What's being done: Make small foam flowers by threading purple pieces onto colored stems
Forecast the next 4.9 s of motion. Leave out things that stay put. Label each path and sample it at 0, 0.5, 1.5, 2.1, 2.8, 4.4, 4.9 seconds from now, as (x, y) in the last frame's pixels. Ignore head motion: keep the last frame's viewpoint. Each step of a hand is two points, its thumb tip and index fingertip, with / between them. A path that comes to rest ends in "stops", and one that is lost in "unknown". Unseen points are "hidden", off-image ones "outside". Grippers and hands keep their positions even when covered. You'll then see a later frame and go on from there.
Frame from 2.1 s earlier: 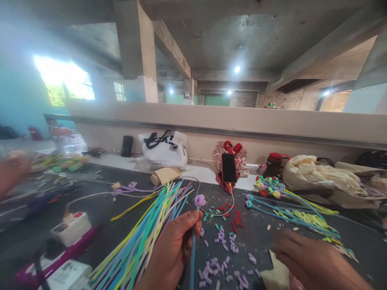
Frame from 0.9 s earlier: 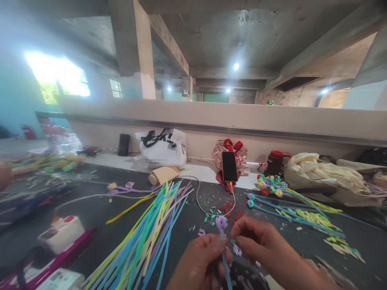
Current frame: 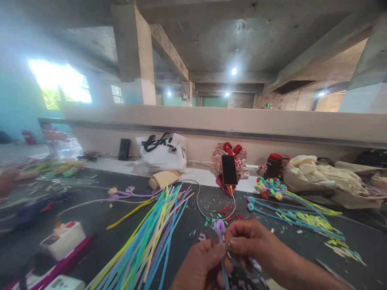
blue stem with purple flower: (223, 250) (221, 251) (228, 259) (229, 263) (229, 264) (224, 248) (225, 249)
left hand: (227, 242)/(230, 260) (223, 244)/(228, 261) (230, 251)/(234, 270) (231, 253)/(234, 274) (234, 257)/(236, 277) unknown
right hand: (228, 245)/(230, 253) (231, 245)/(228, 249) (236, 240)/(237, 245) (235, 244)/(235, 250) (233, 246)/(238, 251) (234, 239)/(235, 245) (233, 237)/(234, 246)

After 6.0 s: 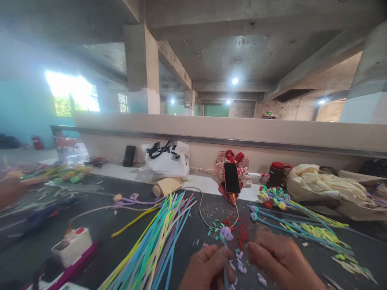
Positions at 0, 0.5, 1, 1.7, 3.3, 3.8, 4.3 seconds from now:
small green foam piece: (223, 238) (224, 241) (228, 244) (226, 246) hidden hidden hidden
left hand: (226, 248)/(230, 261) (228, 248)/(231, 262) (229, 249)/(229, 264) (226, 249)/(226, 268) (224, 245)/(225, 266) unknown
right hand: (250, 249)/(262, 272) (245, 247)/(245, 258) (246, 246)/(245, 254) (241, 239)/(233, 232) (223, 237)/(218, 238) (225, 246)/(216, 231) (230, 246)/(219, 235)

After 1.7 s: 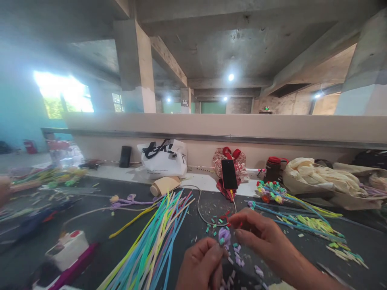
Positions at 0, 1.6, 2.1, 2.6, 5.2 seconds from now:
blue stem with purple flower: (222, 255) (218, 254) (220, 253) (223, 254) (219, 243)
right hand: (237, 234)/(230, 228) (220, 233)/(214, 234) (221, 242)/(213, 227) (226, 241)/(216, 231) (223, 230)/(220, 229)

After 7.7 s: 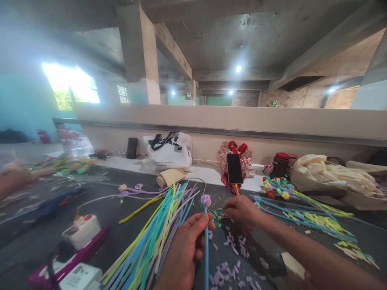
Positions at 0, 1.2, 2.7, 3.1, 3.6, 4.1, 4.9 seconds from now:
blue stem with purple flower: (206, 223) (205, 222) (222, 236) (225, 241) (220, 237) (220, 240) (235, 258)
left hand: (209, 216)/(212, 219) (208, 215)/(210, 218) (226, 231)/(227, 242) (228, 237)/(229, 246) (221, 230)/(226, 242) (224, 229)/(229, 242) (242, 250)/(252, 264)
right hand: (229, 213)/(224, 214) (225, 207)/(221, 209) (229, 234)/(223, 227) (230, 239)/(224, 234) (232, 222)/(226, 221) (236, 227)/(234, 233) (287, 252)/(285, 259)

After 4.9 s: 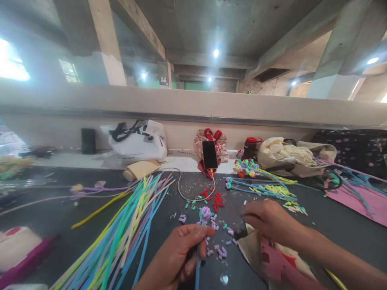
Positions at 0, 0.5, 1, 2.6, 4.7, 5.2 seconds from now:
blue stem with purple flower: (201, 235) (204, 235) (204, 237) (205, 234) (194, 227) (182, 222)
pink hot glue gun: (279, 266) (283, 248) (287, 234) hidden hidden (263, 254)
left hand: (207, 227)/(216, 237) (212, 229)/(217, 238) (211, 228)/(218, 239) (210, 228)/(217, 238) (199, 218)/(207, 225) (187, 211)/(194, 213)

